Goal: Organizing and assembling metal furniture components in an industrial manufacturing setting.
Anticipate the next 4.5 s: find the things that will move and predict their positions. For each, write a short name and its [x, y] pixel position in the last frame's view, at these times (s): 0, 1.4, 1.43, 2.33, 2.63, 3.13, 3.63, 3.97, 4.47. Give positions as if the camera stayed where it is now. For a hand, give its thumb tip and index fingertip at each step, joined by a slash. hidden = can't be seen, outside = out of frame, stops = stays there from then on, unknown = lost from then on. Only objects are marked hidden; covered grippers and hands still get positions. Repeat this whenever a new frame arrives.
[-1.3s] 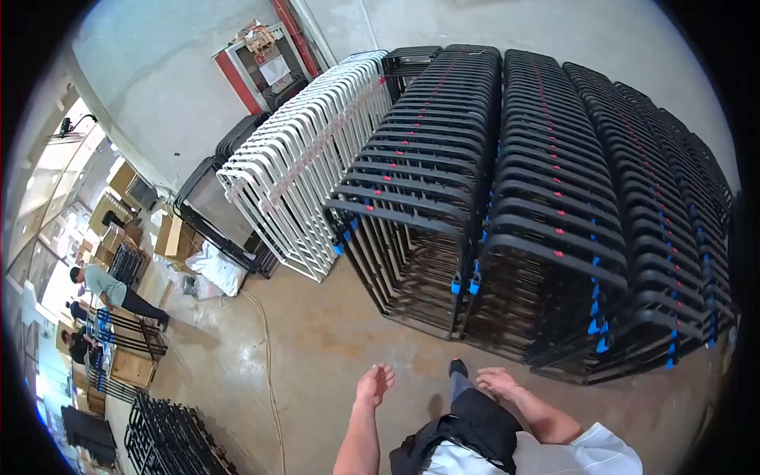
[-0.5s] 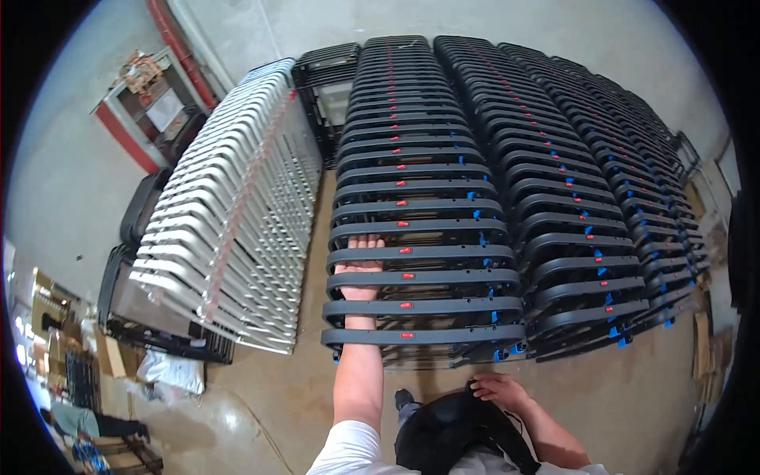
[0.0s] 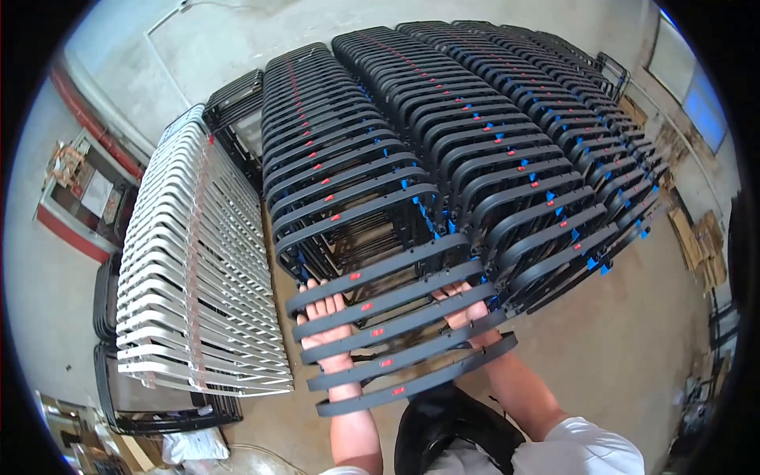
bundle of five black metal frames: [398, 327] [501, 452] [507, 467] [654, 455] [661, 436] [673, 430] [666, 447] [656, 464] outside
left hand: [297, 315]/[303, 286] [476, 474]/[519, 429] outside/[542, 455] unknown
right hand: [464, 281]/[447, 271] [647, 451]/[645, 425] [652, 462]/[652, 437] unknown

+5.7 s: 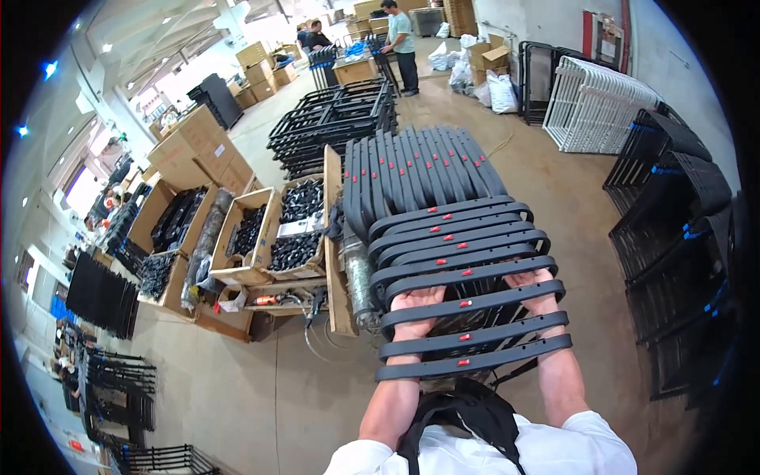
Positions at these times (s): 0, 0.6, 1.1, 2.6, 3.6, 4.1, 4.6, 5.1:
bundle of five black metal frames: [470, 304] [465, 302] [461, 297] [456, 295] [455, 296] [450, 295] [463, 293] [461, 294]
left hand: [403, 281]/[420, 269] [412, 304]/[426, 297] [385, 332]/[397, 309] [387, 314]/[401, 297] [390, 306]/[408, 288] [380, 320]/[393, 303] [381, 313]/[392, 294] [400, 345]/[414, 343]
right hand: [532, 257]/[515, 254] [490, 290]/[478, 296] [535, 303]/[515, 287] [533, 291]/[517, 285] [542, 255]/[549, 250] [557, 279]/[557, 272] [551, 296]/[553, 286] [558, 244]/[565, 238]

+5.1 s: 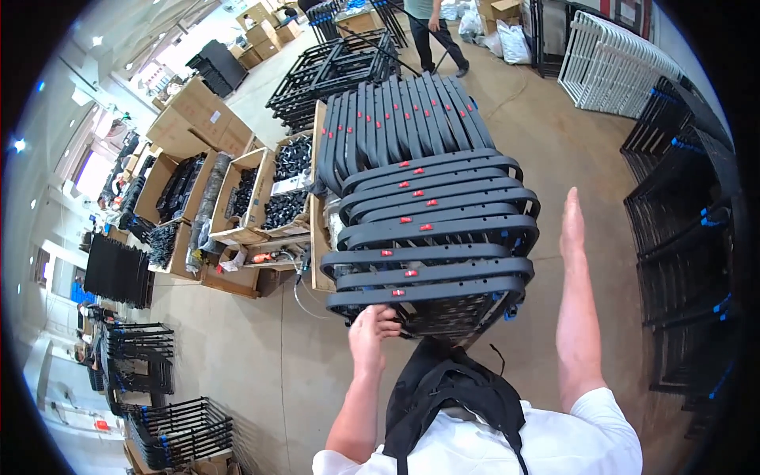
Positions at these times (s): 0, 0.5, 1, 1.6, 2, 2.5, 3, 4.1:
bundle of five black metal frames: [427, 255] [423, 253] [420, 258] [438, 256] [410, 257] stops
left hand: [360, 307]/[376, 305] [381, 273]/[360, 249] [396, 274]/[380, 241] [377, 254]/[370, 239] [507, 301]/[513, 290] [617, 308]/[616, 292] [621, 248]/[611, 242] [636, 113]/[633, 118]
right hand: [546, 206]/[557, 198] [519, 201]/[536, 190] [508, 202]/[524, 168] [546, 245]/[554, 232] [535, 342]/[535, 343] [617, 332]/[611, 334] [603, 349]/[599, 354] [661, 135]/[654, 134]

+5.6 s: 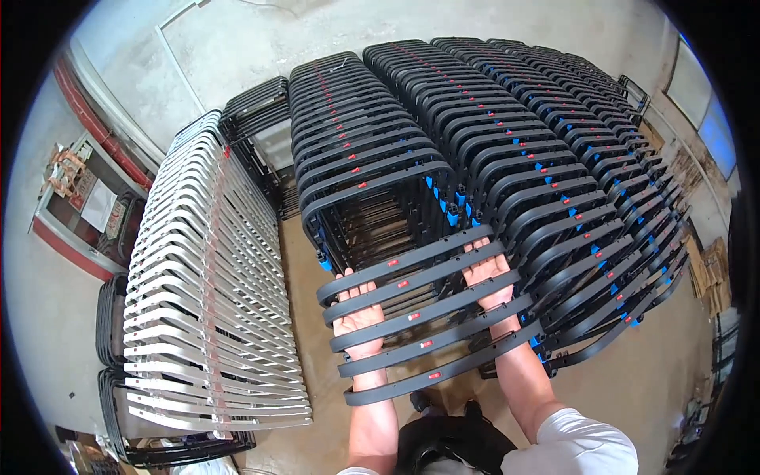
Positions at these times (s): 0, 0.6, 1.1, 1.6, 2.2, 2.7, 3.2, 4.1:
bundle of five black metal frames: [425, 311] [421, 389] [448, 453] outside [622, 462] [668, 441] [684, 424] [667, 461]
left hand: [335, 301]/[341, 276] [355, 468]/[336, 436] outside unknown
right hand: [500, 251]/[483, 235] [489, 302]/[471, 300] [463, 411]/[436, 427] outside unknown

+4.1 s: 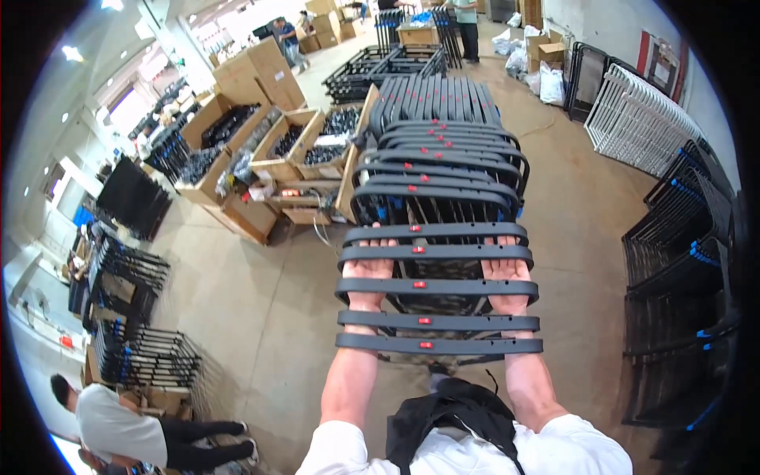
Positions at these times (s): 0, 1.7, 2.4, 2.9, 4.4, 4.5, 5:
bundle of five black metal frames: [437, 287] [424, 259] [422, 240] [424, 238] [419, 232] [418, 233] [421, 241]
left hand: [352, 246]/[368, 227] [371, 254]/[394, 252] [356, 243]/[372, 231] [361, 228]/[379, 222] [351, 236]/[366, 235] [349, 237]/[364, 238] [377, 305]/[389, 313]
right hand: [520, 255]/[507, 234] [460, 281]/[447, 273] [497, 259]/[485, 244] [499, 262]/[485, 250] [490, 258]/[477, 253] [487, 258]/[475, 253] [483, 314]/[473, 315]

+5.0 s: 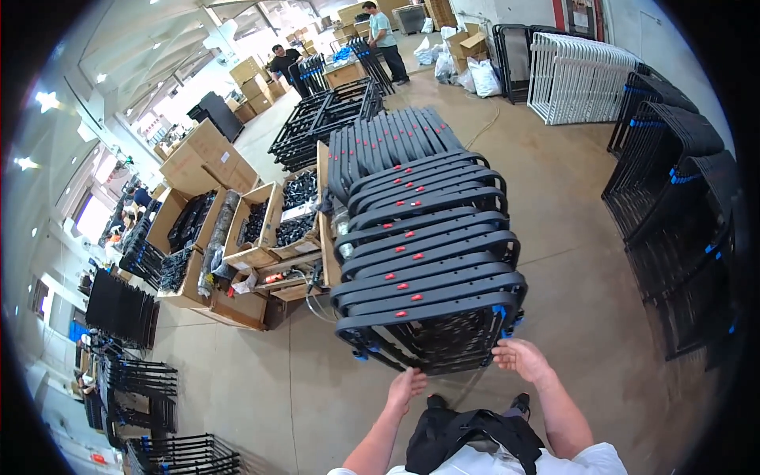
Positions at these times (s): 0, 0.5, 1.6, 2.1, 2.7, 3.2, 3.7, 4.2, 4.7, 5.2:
bundle of five black metal frames: hidden [661, 142] [661, 142] [661, 142] [666, 141] [665, 143] [654, 132] [648, 123] [638, 117] [649, 113]
left hand: [404, 367]/[417, 369] [488, 389]/[480, 388] [552, 252]/[550, 259] [591, 187]/[593, 193] [647, 120]/[655, 123] [650, 112]/[658, 114] [640, 107]/[647, 112] [619, 95]/[627, 96] [609, 99]/[610, 94] [625, 107]/[617, 94]
right hand: [509, 340]/[499, 343] [563, 370]/[558, 372] [628, 295]/[625, 302] [641, 199]/[637, 203] [666, 159]/[663, 161] [682, 165]/[679, 162] [681, 155]/[682, 151] [673, 142]/[671, 134] [652, 115]/[647, 111] [634, 94]/[624, 91]

